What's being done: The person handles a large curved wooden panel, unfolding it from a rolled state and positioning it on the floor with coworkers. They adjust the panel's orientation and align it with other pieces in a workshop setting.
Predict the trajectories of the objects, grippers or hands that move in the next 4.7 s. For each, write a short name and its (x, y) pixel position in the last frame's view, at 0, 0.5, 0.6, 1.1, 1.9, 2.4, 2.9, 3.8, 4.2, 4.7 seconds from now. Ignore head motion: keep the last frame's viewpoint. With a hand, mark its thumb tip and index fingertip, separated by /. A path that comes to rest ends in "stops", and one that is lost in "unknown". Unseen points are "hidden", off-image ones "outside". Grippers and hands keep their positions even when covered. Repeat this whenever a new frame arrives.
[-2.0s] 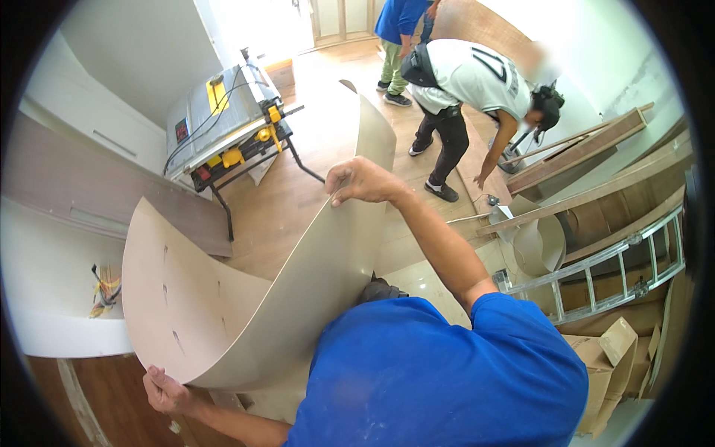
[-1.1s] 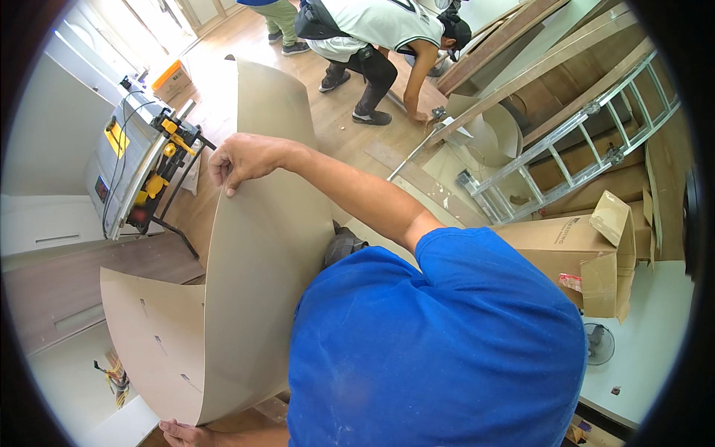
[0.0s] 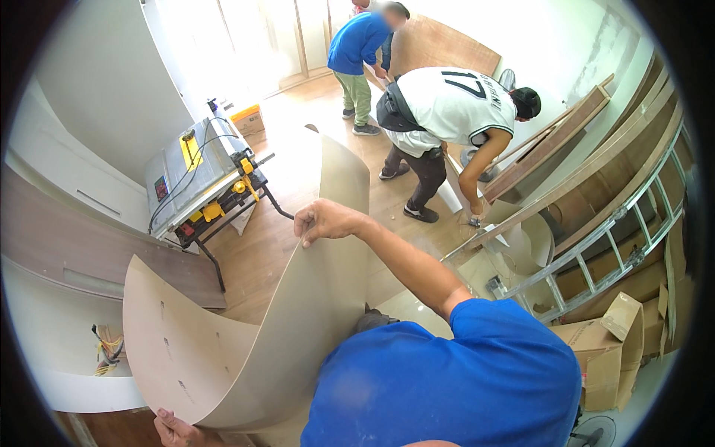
large flexible beige wooden panel: (293, 330) (297, 329) (295, 325) (294, 329) (289, 325) (291, 321) (304, 306) (281, 369) (279, 352) (279, 356)
left hand: (156, 410)/(167, 411) (158, 411)/(171, 415) (160, 411)/(173, 415) (160, 408)/(173, 411) (156, 408)/(171, 414) (156, 405)/(171, 414) (157, 404)/(166, 402) (167, 355)/(173, 356) (169, 342)/(179, 345) (166, 401)/(180, 410)
right hand: (307, 246)/(302, 236) (308, 247)/(303, 237) (310, 246)/(306, 236) (311, 245)/(306, 234) (313, 243)/(309, 234) (311, 242)/(306, 233) (312, 237)/(308, 228) (317, 270)/(302, 258) (332, 246)/(326, 239) (304, 301)/(302, 287)

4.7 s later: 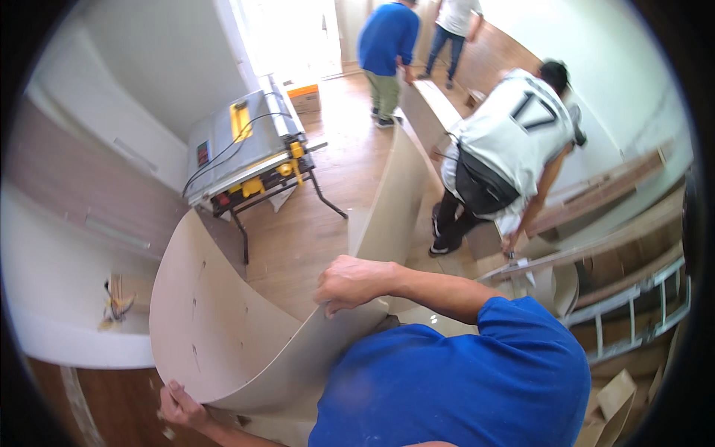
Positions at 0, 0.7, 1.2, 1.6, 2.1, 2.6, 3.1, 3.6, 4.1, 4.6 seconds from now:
large flexible beige wooden panel: (296, 363) (305, 345) (305, 349) (309, 345) (309, 355) (316, 348) (320, 341) (323, 341) (326, 343) (321, 347)
left hand: (169, 381)/(181, 390) (163, 377)/(178, 387) (162, 375)/(175, 383) (166, 378)/(179, 386) (166, 380)/(179, 387) (168, 379)/(181, 386) (174, 373)/(184, 377) (176, 371)/(184, 375) (175, 374)/(186, 381) (176, 372)/(188, 383)

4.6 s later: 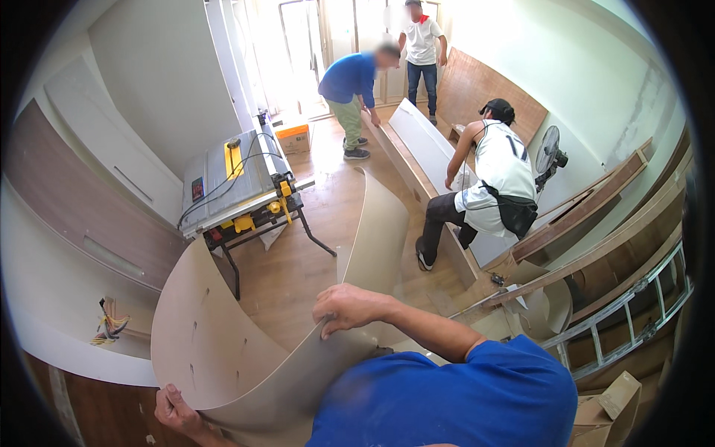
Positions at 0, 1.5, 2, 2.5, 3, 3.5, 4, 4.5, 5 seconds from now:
large flexible beige wooden panel: (304, 367) (302, 365) (303, 366) (305, 364) (303, 359) (304, 358) (297, 361) (289, 367) (284, 377)
left hand: (165, 385)/(177, 397) (165, 381)/(176, 392) (164, 381)/(176, 392) (161, 379)/(174, 389) (155, 377)/(167, 388) (157, 373)/(167, 380) (156, 375)/(169, 387) (152, 386)/(164, 396) (151, 408)/(164, 417)
right hand: (328, 337)/(323, 321) (327, 335)/(324, 320) (328, 336)/(324, 319) (328, 335)/(325, 318) (325, 335)/(324, 319) (322, 334)/(316, 318) (323, 333)/(319, 316) (310, 337)/(306, 321) (299, 347)/(290, 333)

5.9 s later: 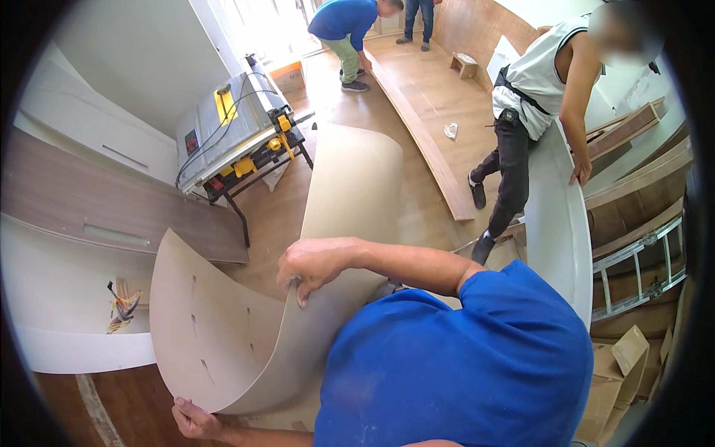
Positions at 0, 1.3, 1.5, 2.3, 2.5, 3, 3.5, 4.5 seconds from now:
large flexible beige wooden panel: (299, 333) (295, 332) (295, 336) (298, 326) (293, 328) (284, 333) (308, 317) (409, 282)
left hand: (174, 399)/(189, 402) (170, 392)/(185, 397) (170, 392)/(185, 395) (165, 382)/(180, 386) (165, 382)/(180, 385) (182, 406)/(195, 406) (177, 405)/(188, 405) (151, 438)/(136, 393)
right hand: (307, 305)/(293, 290) (310, 301)/(300, 286) (307, 303)/(297, 289) (311, 298)/(301, 285) (309, 296)/(299, 283) (376, 251)/(366, 239) (399, 202)/(396, 192) (484, 155)/(483, 144)

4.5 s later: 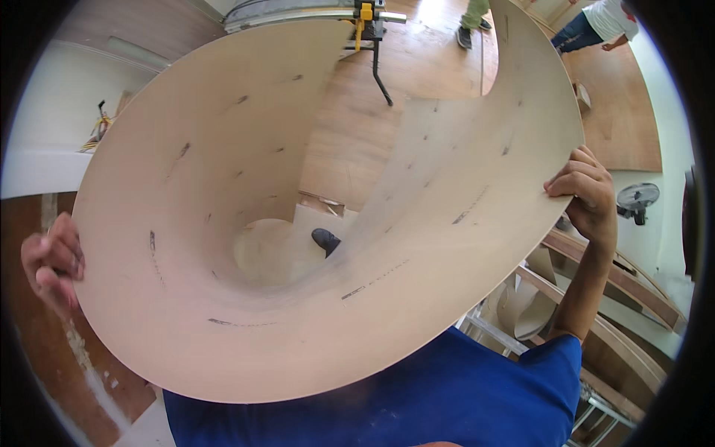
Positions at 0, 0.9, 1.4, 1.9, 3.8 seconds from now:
large flexible beige wooden panel: (330, 313) (635, 258) (580, 133) (548, 82) outside
right hand: (551, 200)/(560, 190) (649, 261)/(658, 258) (676, 228)/(678, 220) unknown

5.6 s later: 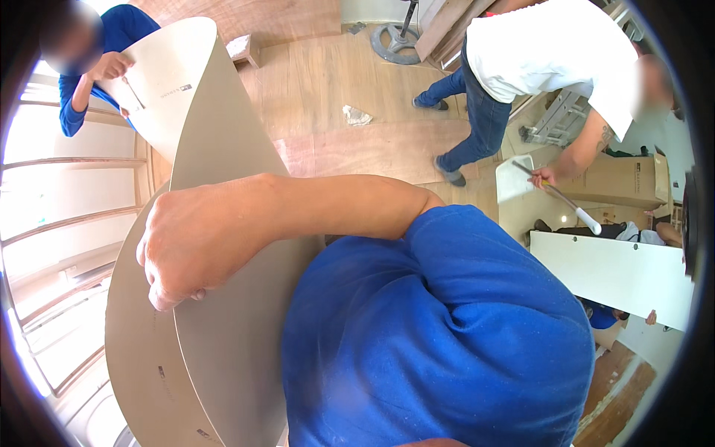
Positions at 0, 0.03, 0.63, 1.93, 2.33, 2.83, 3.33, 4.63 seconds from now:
large flexible beige wooden panel: (229, 307) (225, 314) (225, 289) (241, 326) (243, 283) (242, 291) (209, 206) (236, 276)
left hand: outside outside outside outside/(210, 440) (171, 428)/(176, 421) (162, 408)/(162, 402) (206, 378)/(202, 370) (191, 383)/(171, 384)
right hand: (190, 282)/(188, 280) (187, 290)/(185, 288) (186, 221)/(178, 222) (209, 221)/(196, 217) (197, 231)/(198, 226) (191, 242)/(195, 243) (208, 275)/(211, 270) (214, 264)/(212, 259)

